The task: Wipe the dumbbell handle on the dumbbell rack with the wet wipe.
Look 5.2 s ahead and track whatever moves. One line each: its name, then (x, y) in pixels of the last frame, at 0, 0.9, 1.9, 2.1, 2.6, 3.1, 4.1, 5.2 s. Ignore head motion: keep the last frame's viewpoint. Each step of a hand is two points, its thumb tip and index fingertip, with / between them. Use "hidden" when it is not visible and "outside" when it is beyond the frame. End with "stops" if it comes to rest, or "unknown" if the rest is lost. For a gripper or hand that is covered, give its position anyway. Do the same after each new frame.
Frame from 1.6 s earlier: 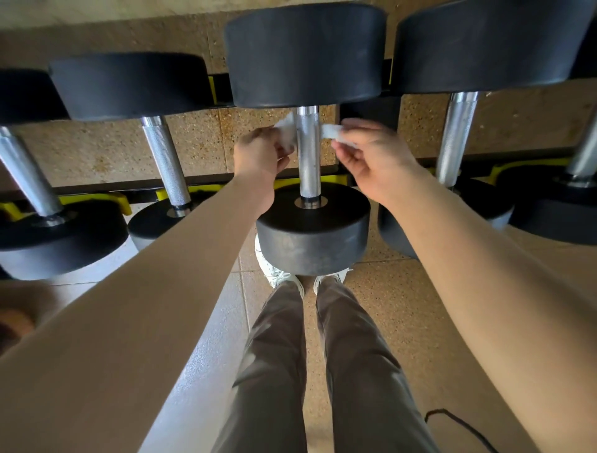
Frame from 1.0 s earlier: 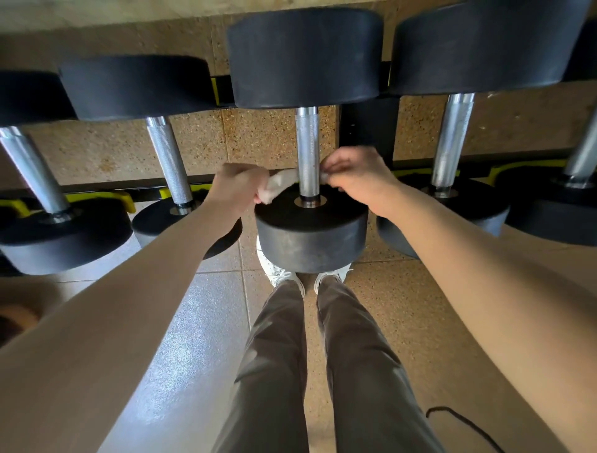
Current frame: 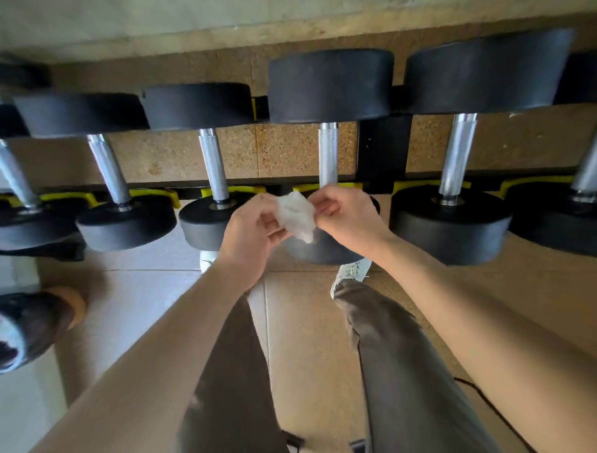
white wet wipe: (296, 215) (188, 185) (206, 145) (211, 156) (220, 163) (230, 187) (203, 160) (234, 155)
left hand: (276, 207)/(285, 211) (182, 187)/(174, 179) (198, 146)/(193, 145) (204, 158)/(197, 155) (213, 162)/(216, 160) (202, 181)/(206, 169) (190, 165)/(190, 165) (204, 168)/(199, 167)
right hand: (317, 218)/(306, 210) (208, 200)/(228, 179) (211, 202)/(232, 168) (212, 203)/(234, 169) (213, 181)/(224, 161) (236, 194)/(235, 194) (215, 159)/(214, 159) (261, 151)/(264, 148)

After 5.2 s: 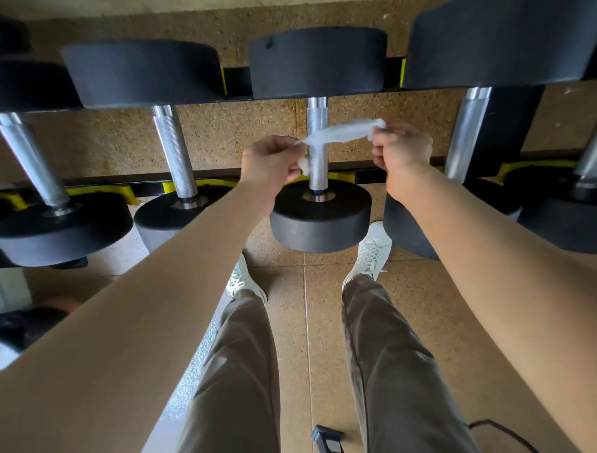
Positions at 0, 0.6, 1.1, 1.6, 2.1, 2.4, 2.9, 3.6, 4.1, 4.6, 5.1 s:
white wet wipe: (340, 134) (310, 182) (317, 189) (301, 158) (300, 116) (295, 117) (301, 107) (295, 136) (287, 169) (290, 198) (330, 194)
left hand: (301, 151)/(297, 150) (269, 171)/(271, 174) (299, 196)/(302, 195) (293, 172)/(297, 154) (299, 128)/(302, 121) (284, 125)/(286, 117) (264, 114)/(270, 111) (259, 151)/(272, 147) (263, 166)/(258, 187) (273, 198)/(268, 210) (335, 188)/(313, 192)
right hand: (373, 129)/(375, 125) (332, 188)/(336, 182) (328, 192)/(331, 188) (313, 180)/(304, 175) (331, 127)/(329, 120) (326, 119)/(322, 111) (360, 109)/(359, 107) (340, 131)/(337, 125) (331, 169)/(335, 164) (338, 192)/(334, 188) (330, 202)/(330, 195)

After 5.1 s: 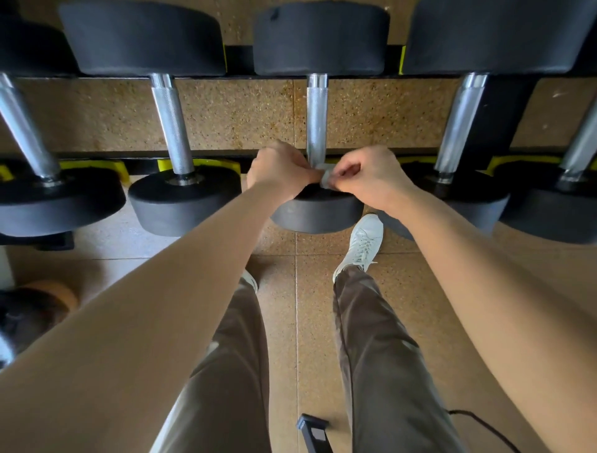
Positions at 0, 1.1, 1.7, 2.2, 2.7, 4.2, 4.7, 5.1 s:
white wet wipe: (327, 176) (142, 158) (66, 153) (119, 142) (178, 145) (162, 136) (170, 132) (181, 123)
left hand: (332, 170)/(310, 174) (109, 148)/(109, 163) (20, 145)/(47, 120) (79, 170)/(66, 121) (171, 157)/(170, 146) (156, 148)/(171, 142) (150, 154)/(150, 124) (143, 159)/(151, 136)
right hand: (327, 184)/(327, 177) (173, 176)/(169, 181) (81, 133)/(114, 158) (140, 130)/(141, 141) (183, 123)/(186, 118) (177, 166)/(193, 138) (185, 130)/(188, 122) (199, 152)/(185, 150)

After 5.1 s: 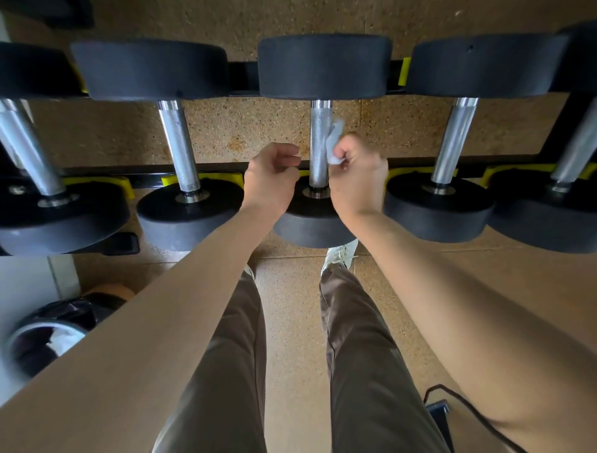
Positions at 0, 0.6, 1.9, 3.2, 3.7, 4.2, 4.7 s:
white wet wipe: (334, 141) (351, 144) (319, 117) (317, 174) (303, 184) (305, 174) (287, 123)
left hand: (287, 175)/(297, 153) (302, 185)/(308, 160) (301, 113)/(297, 115) (298, 172)/(290, 173) (279, 172)/(273, 172) (281, 171)/(286, 170) (275, 123)/(272, 118)
right hand: (345, 168)/(338, 167) (361, 155)/(357, 136) (336, 111)/(344, 109) (342, 175)/(344, 174) (320, 189)/(325, 191) (331, 172)/(336, 170) (345, 131)/(343, 126)

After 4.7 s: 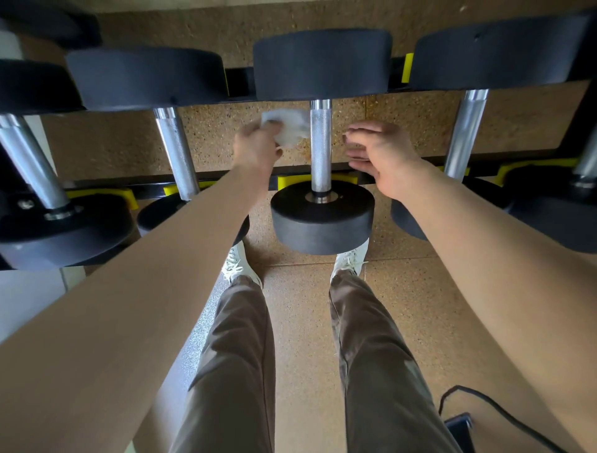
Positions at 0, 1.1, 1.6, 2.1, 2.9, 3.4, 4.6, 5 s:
white wet wipe: (286, 126) (345, 116) (345, 148) (339, 177) (303, 199) (167, 199) (196, 140) (169, 198)
left hand: (274, 127)/(271, 122) (305, 114)/(315, 111) (300, 146)/(311, 140) (302, 178)/(302, 191) (296, 212)/(293, 209) (165, 210)/(152, 204) (138, 211)/(149, 198) (154, 190)/(156, 182)
right hand: (346, 132)/(345, 127) (370, 116)/(372, 111) (367, 142)/(366, 139) (359, 180)/(360, 178) (318, 192)/(311, 187) (178, 195)/(180, 183) (198, 141)/(197, 131) (186, 205)/(179, 196)

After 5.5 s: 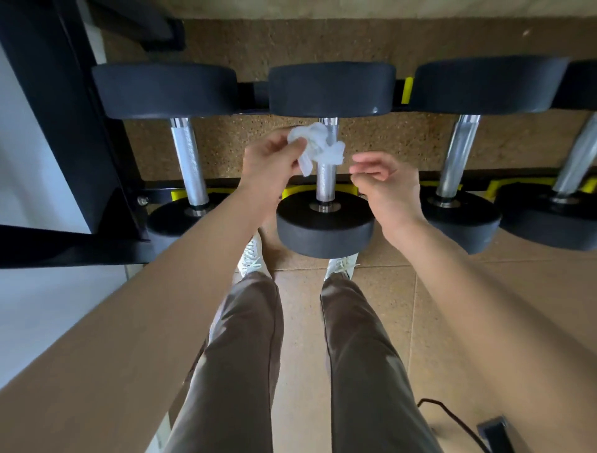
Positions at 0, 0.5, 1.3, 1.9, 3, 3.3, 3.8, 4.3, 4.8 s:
white wet wipe: (316, 146) (323, 132) (338, 141) (314, 169) (273, 178) (303, 144) (347, 130) (340, 131) (340, 152)
left hand: (301, 148)/(307, 139) (304, 129)/(299, 128) (313, 148)/(309, 149) (287, 173)/(281, 176) (242, 155)/(236, 171) (293, 146)/(302, 144) (308, 130)/(307, 125) (297, 140)/(297, 135) (298, 171)/(297, 153)
right hand: (355, 178)/(353, 159) (337, 131)/(343, 126) (373, 145)/(371, 141) (344, 180)/(357, 175) (350, 189)/(347, 183) (344, 151)/(344, 147) (373, 121)/(371, 121) (363, 121)/(366, 118) (369, 141)/(366, 138)

